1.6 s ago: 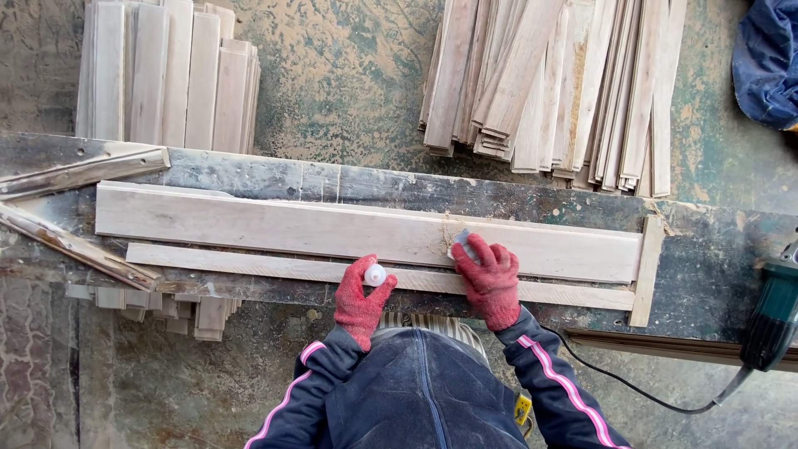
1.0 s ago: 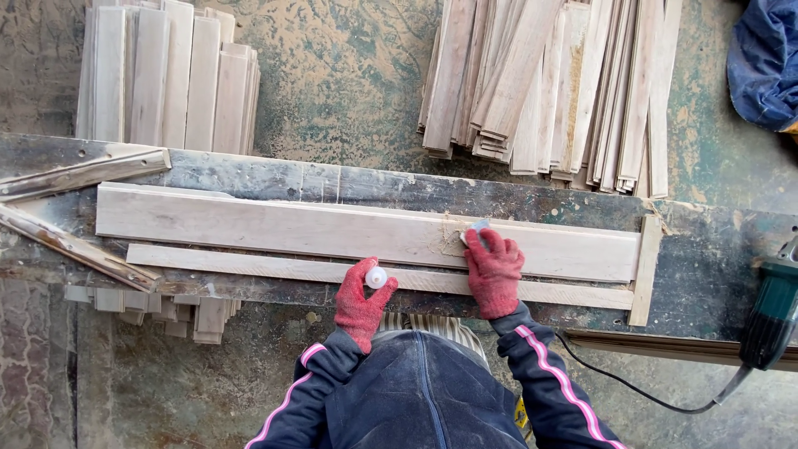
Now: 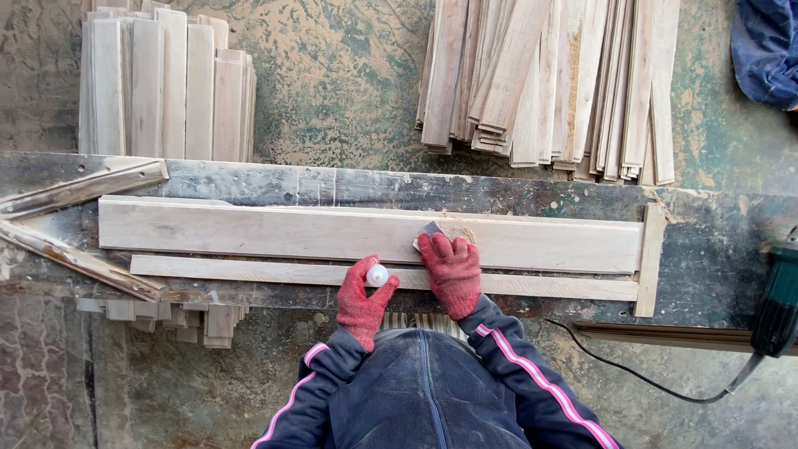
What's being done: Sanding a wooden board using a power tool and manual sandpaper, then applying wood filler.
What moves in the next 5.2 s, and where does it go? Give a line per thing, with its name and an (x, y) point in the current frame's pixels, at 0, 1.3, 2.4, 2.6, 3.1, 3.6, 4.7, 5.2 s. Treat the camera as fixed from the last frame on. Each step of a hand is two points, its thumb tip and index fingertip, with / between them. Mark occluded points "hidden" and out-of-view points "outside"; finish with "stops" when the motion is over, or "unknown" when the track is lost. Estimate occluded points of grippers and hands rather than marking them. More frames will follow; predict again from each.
small white glue bottle: (377, 276) (375, 275) (386, 276) (389, 274) (423, 253) (429, 247) stops
small metal scraper blades: (426, 238) (445, 232) (432, 237) (473, 234) (517, 239) stops
left hand: (400, 281)/(375, 262) (398, 280)/(373, 262) (408, 281)/(383, 262) (411, 281)/(388, 259) (426, 266)/(421, 239) (427, 258)/(422, 234) stops
right hand: (424, 256)/(419, 239) (442, 244)/(447, 231) (429, 255)/(426, 236) (465, 250)/(467, 231) (502, 256)/(507, 239) stops

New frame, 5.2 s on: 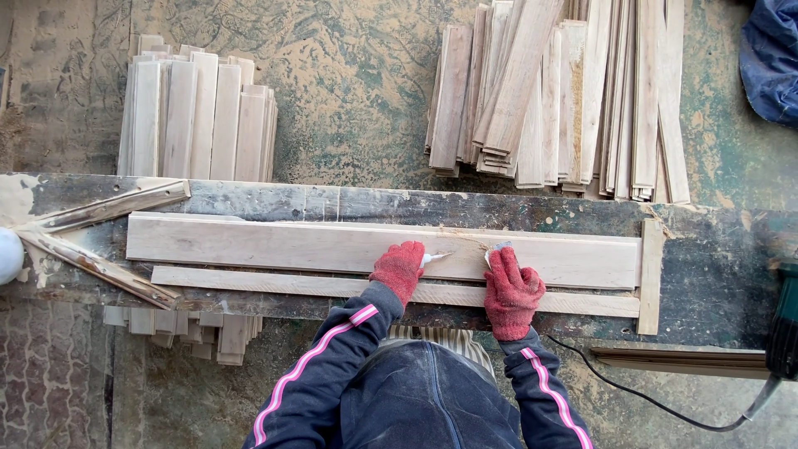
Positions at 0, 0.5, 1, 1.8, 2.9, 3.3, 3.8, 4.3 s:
small white glue bottle: (425, 259) (427, 256) (428, 257) (432, 288) hidden hidden hidden hidden
left hand: (421, 270)/(416, 250) (424, 265)/(418, 253) (425, 265)/(417, 254) (450, 303)/(447, 275) (462, 335)/(452, 343) (452, 337)/(453, 339) stops
right hand: (487, 272)/(493, 256) (490, 271)/(494, 255) (491, 270)/(495, 255) (532, 270)/(526, 286) (461, 328)/(462, 323) (499, 309)/(493, 303) (465, 341)/(462, 327) (458, 338)/(458, 320)

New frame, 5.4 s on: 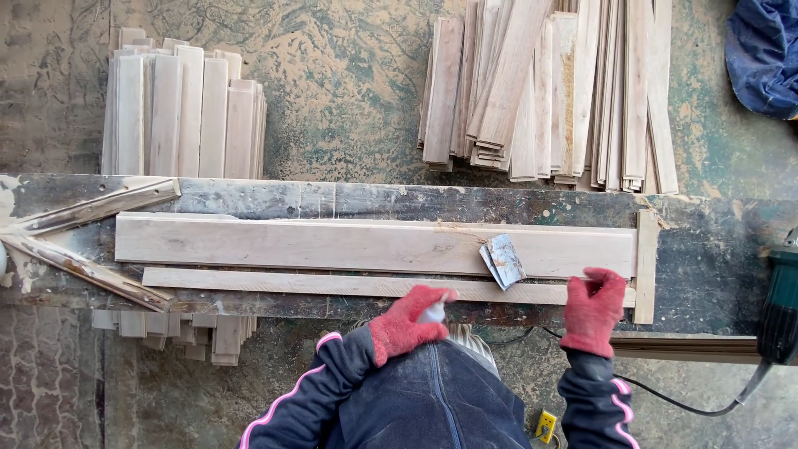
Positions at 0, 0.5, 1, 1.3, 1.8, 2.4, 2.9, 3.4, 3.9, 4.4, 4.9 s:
small white glue bottle: (433, 313) (418, 258) (422, 256) (423, 256) (424, 254) (427, 252) (429, 252) (396, 254) (335, 243) stops
small metal scraper blades: (503, 261) (503, 261) (503, 261) (503, 261) (503, 261) (503, 261) (503, 261) (497, 244) (449, 230) (442, 219) (457, 252)
left hand: (453, 334)/(454, 294) (414, 274)/(419, 251) (414, 271)/(417, 246) (415, 270)/(418, 247) (416, 267)/(419, 245) (418, 266)/(422, 244) (420, 264)/(424, 243) (410, 263)/(402, 238) (352, 240)/(332, 228) stops
right hand: (577, 279)/(589, 269) (521, 250)/(538, 244) (517, 249)/(532, 243) (517, 249)/(532, 243) (516, 249)/(532, 244) (516, 248)/(532, 243) (516, 249)/(532, 244) (498, 269)/(508, 246) (452, 249)/(454, 236) (456, 239)/(450, 225) (480, 268)/(468, 254)

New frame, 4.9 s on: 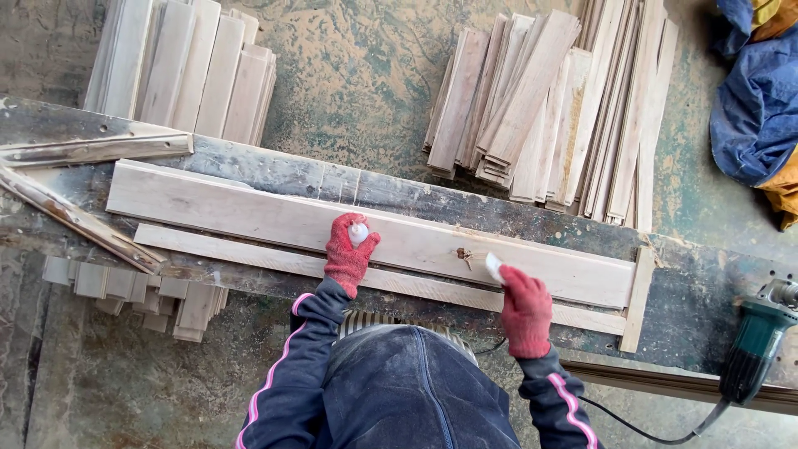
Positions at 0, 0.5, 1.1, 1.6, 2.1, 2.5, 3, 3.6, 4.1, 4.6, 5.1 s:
small metal scraper blades: (494, 266) (473, 271) (508, 257) (503, 249) (479, 250) (462, 246) (457, 254) (454, 254) (453, 255) (453, 257) (455, 238)
right hand: (508, 285)/(499, 269) (495, 280)/(476, 271) (514, 281)/(510, 263) (501, 275)/(504, 252) (477, 267)/(482, 246) (458, 264)/(468, 241) (472, 280)/(453, 254) (466, 276)/(453, 250) (464, 277)/(451, 253) (464, 277)/(448, 255) (469, 259)/(454, 243)

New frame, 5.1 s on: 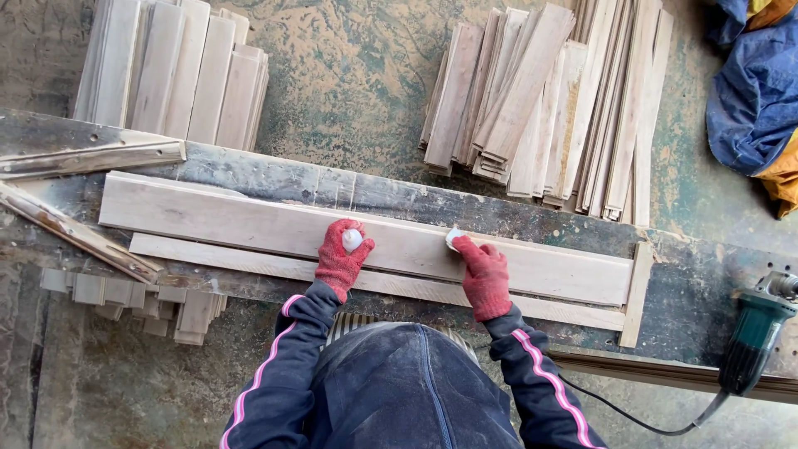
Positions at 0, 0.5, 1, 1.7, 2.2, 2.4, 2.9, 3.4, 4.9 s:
small white glue bottle: (352, 238) (362, 232) (389, 226) (392, 225) (390, 225) (389, 227) (388, 228) stops
small metal scraper blades: (455, 238) (462, 253) (438, 254) (440, 243) (457, 252) (441, 243) (454, 262) (452, 241) (456, 241)
left hand: (374, 242)/(355, 225) (383, 232)/(363, 215) (408, 228)/(392, 211) (411, 228)/(395, 210) (410, 227)/(393, 208) (408, 227)/(393, 210) (408, 229)/(392, 211) (406, 230)/(393, 215) (405, 233)/(390, 218)
right hand: (469, 259)/(454, 243) (475, 276)/(465, 251) (455, 279)/(439, 254) (451, 271)/(438, 241) (469, 283)/(455, 248) (454, 269)/(439, 238) (470, 290)/(456, 258) (465, 262)/(453, 237) (460, 265)/(452, 239)

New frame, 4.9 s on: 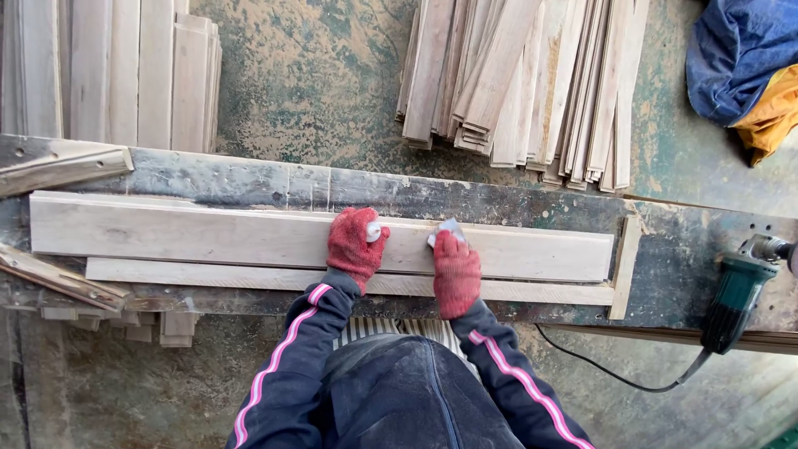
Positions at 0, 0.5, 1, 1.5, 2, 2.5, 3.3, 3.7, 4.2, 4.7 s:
small white glue bottle: (373, 231) (375, 230) (373, 228) (374, 227) (373, 227) (374, 226) (368, 226) (367, 228) (311, 220) (289, 219)
small metal scraper blades: (446, 233) (439, 240) (424, 245) (400, 256) (457, 248) (501, 242) (437, 257) (431, 245) (552, 261) (471, 235)
left hand: (393, 230)/(376, 215) (394, 230)/(377, 213) (394, 228)/(376, 212) (394, 227)/(376, 211) (393, 227)/(376, 211) (395, 227)/(377, 210) (389, 226)/(370, 209) (387, 227)/(370, 212) (337, 209)/(311, 198) (314, 212)/(288, 203)
right hand: (451, 257)/(443, 231) (449, 264)/(437, 235) (441, 265)/(423, 244) (422, 285)/(401, 257) (476, 276)/(460, 244) (513, 276)/(502, 242) (448, 280)/(436, 257) (443, 262)/(433, 240) (540, 275)/(549, 262) (448, 272)/(464, 237)

